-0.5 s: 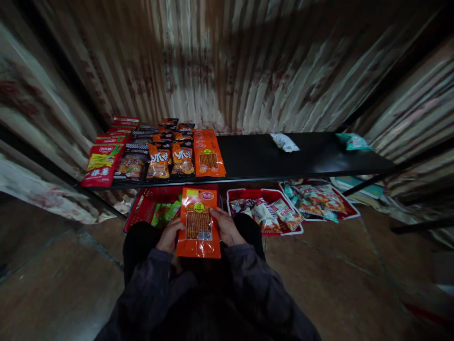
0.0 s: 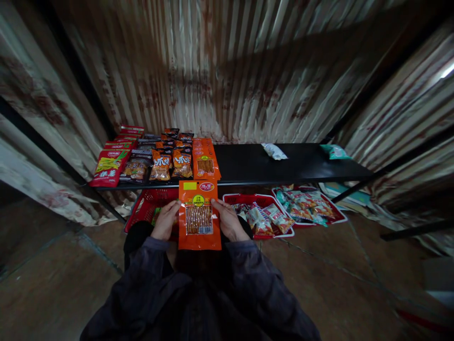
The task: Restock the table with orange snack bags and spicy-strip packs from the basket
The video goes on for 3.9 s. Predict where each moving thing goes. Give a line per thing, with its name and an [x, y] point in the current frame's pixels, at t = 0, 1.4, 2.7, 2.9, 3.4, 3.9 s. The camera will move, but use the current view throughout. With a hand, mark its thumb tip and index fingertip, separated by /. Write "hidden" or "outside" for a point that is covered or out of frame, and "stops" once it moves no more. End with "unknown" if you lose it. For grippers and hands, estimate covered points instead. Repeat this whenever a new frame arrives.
orange spicy-strip pack: [199, 216] [193, 194] [196, 198] [199, 200] [205, 205] [201, 216]
left hand: [183, 202]/[183, 205] [186, 209]/[185, 206] [195, 213]/[197, 207] [203, 224]/[203, 211] [201, 220]/[202, 212] [187, 193]/[185, 197]
right hand: [211, 200]/[211, 200] [210, 201]/[210, 195] [201, 211]/[200, 196] [199, 210]/[198, 197] [212, 208]/[209, 206] [213, 214]/[210, 215]

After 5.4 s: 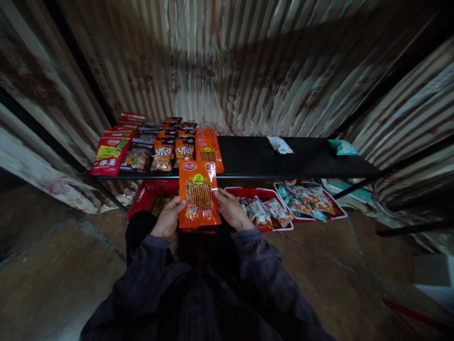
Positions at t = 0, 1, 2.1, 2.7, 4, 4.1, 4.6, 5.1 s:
orange spicy-strip pack: [199, 194] [201, 188] [209, 195] [214, 194] [220, 176] [221, 174] [219, 162] [216, 156]
left hand: [189, 201]/[191, 197] [197, 207]/[195, 194] [197, 198]/[197, 197] [205, 197]/[203, 198] [210, 183]/[209, 180] [210, 180]/[208, 177] [209, 171]/[209, 165] [208, 165]/[207, 160]
right hand: [215, 193]/[213, 190] [212, 208]/[211, 196] [224, 199]/[220, 197] [229, 198]/[226, 197] [233, 181]/[231, 181] [233, 179]/[231, 178] [230, 166]/[229, 166] [227, 160]/[226, 160]

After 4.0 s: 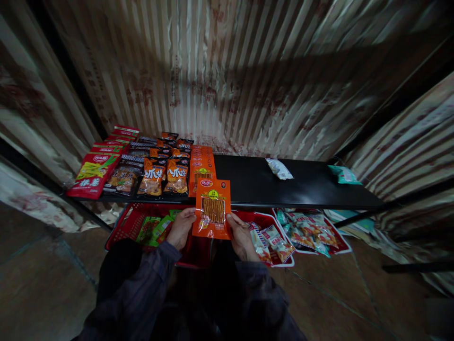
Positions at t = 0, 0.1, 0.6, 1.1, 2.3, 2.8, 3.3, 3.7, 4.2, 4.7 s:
orange spicy-strip pack: [213, 208] [213, 205] [212, 189] [210, 183] [208, 181] [205, 174] [205, 176] [205, 178] stops
left hand: [200, 217]/[200, 211] [201, 214]/[199, 208] [201, 201]/[202, 193] [200, 194]/[200, 187] [201, 191]/[199, 184] [199, 184]/[197, 176] [196, 187]/[198, 178] [195, 190]/[197, 179] [195, 195]/[200, 183] [203, 197]/[203, 186]
right hand: [226, 216]/[225, 213] [227, 212]/[225, 210] [225, 196]/[224, 194] [221, 188]/[221, 186] [219, 185]/[219, 184] [216, 179]/[216, 178] unknown

